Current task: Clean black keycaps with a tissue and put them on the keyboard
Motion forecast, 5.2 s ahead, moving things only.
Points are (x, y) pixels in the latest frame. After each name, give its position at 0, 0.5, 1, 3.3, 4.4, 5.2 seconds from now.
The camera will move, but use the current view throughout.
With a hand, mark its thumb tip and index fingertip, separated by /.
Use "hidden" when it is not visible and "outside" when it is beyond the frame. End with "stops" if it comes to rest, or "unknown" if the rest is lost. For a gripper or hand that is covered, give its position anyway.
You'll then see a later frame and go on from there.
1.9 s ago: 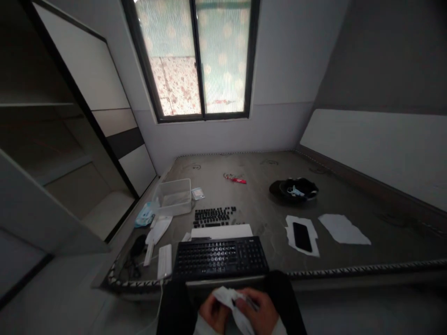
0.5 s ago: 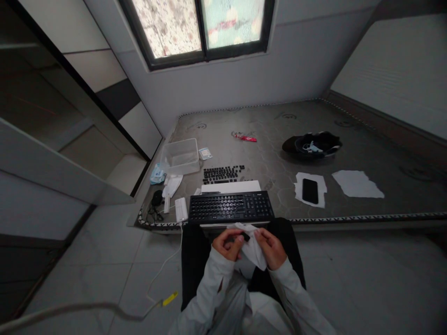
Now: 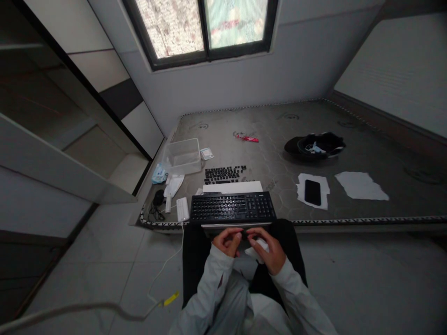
white tissue: (258, 248) (255, 248) (256, 247) (251, 204) stops
black keycap: (244, 234) (246, 234) (245, 235) (243, 203) (243, 203) hidden
left hand: (241, 233)/(241, 231) (242, 232)/(241, 230) (240, 233)/(240, 231) (242, 203)/(241, 203) (241, 202)/(241, 202) unknown
right hand: (251, 240)/(247, 234) (247, 238)/(248, 232) (249, 236)/(246, 234) (246, 204)/(244, 202) stops

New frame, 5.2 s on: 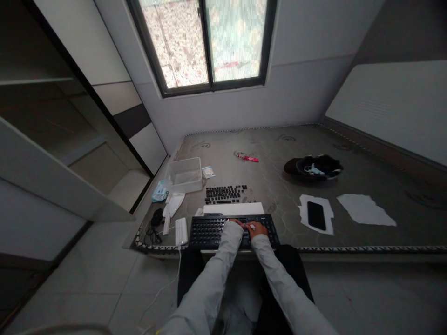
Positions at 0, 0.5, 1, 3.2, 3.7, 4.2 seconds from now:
white tissue: (252, 226) (252, 227) (252, 226) hidden hidden (218, 231)
black keycap: (246, 187) (246, 187) (246, 187) (245, 186) (247, 183) (238, 229)
right hand: (248, 226)/(247, 226) (247, 226)/(247, 226) (248, 226)/(247, 226) (247, 185)/(249, 188) (248, 181)/(250, 185) (239, 228)/(239, 230)

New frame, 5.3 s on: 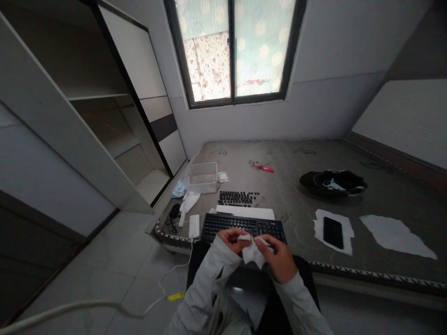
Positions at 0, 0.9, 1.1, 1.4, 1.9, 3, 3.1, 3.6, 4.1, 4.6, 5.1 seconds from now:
white tissue: (253, 250) (249, 244) (250, 243) (253, 243) (257, 247) (258, 255) (257, 255) (257, 250) (258, 255) (264, 260) (265, 252)
black keycap: (251, 238) (250, 233) (250, 234) (253, 234) (257, 234) (259, 243) (259, 243) (256, 239) (260, 245) (256, 243) (253, 242)
left hand: (253, 242)/(249, 238) (248, 233)/(249, 231) (246, 233)/(249, 228) (253, 237)/(251, 240) (254, 236)/(257, 234) (256, 243)/(253, 240) (256, 245)/(252, 237) (251, 243)/(253, 238) (254, 247)/(255, 243) (259, 248)/(256, 242) (255, 244)/(249, 242)
right hand: (256, 239)/(251, 241) (251, 242)/(251, 232) (257, 237)/(255, 230) (252, 243)/(249, 235) (259, 239)/(257, 235) (261, 243)/(260, 238) (262, 242)/(261, 237) (269, 241)/(257, 238) (264, 244)/(260, 238) (260, 243)/(262, 243) (256, 246)/(255, 239)

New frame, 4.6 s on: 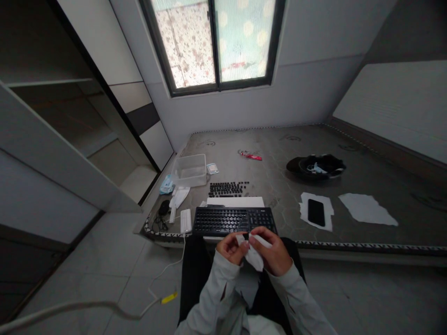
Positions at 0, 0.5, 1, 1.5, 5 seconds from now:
white tissue: (254, 253) (256, 245) (259, 248) (264, 248) (251, 213)
black keycap: (246, 236) (243, 236) (246, 238) (252, 244) hidden
left hand: (250, 242)/(246, 235) (245, 238)/(240, 235) (248, 243)/(246, 235) (251, 246)/(248, 240) (243, 211)/(241, 214)
right hand: (250, 237)/(252, 236) (246, 241)/(245, 232) (250, 239)/(248, 229) (256, 234)/(254, 233) (247, 213)/(248, 216)

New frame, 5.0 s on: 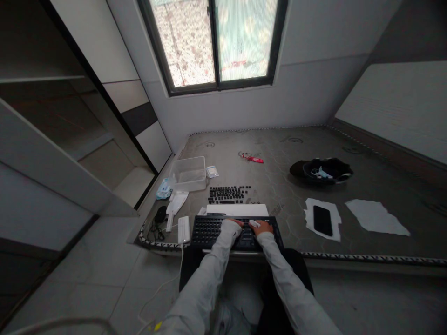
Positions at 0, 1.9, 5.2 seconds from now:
right hand: (251, 224)/(251, 226) (250, 223)/(252, 224) (251, 182)/(253, 183)

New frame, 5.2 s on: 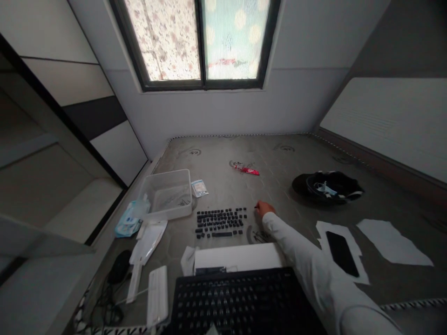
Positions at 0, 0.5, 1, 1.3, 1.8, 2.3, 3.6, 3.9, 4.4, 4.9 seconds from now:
black keycap: (256, 207) (286, 323) hidden hidden hidden hidden hidden hidden hidden hidden
right hand: (254, 206)/(256, 207) (286, 330)/(284, 316) outside outside outside outside unknown

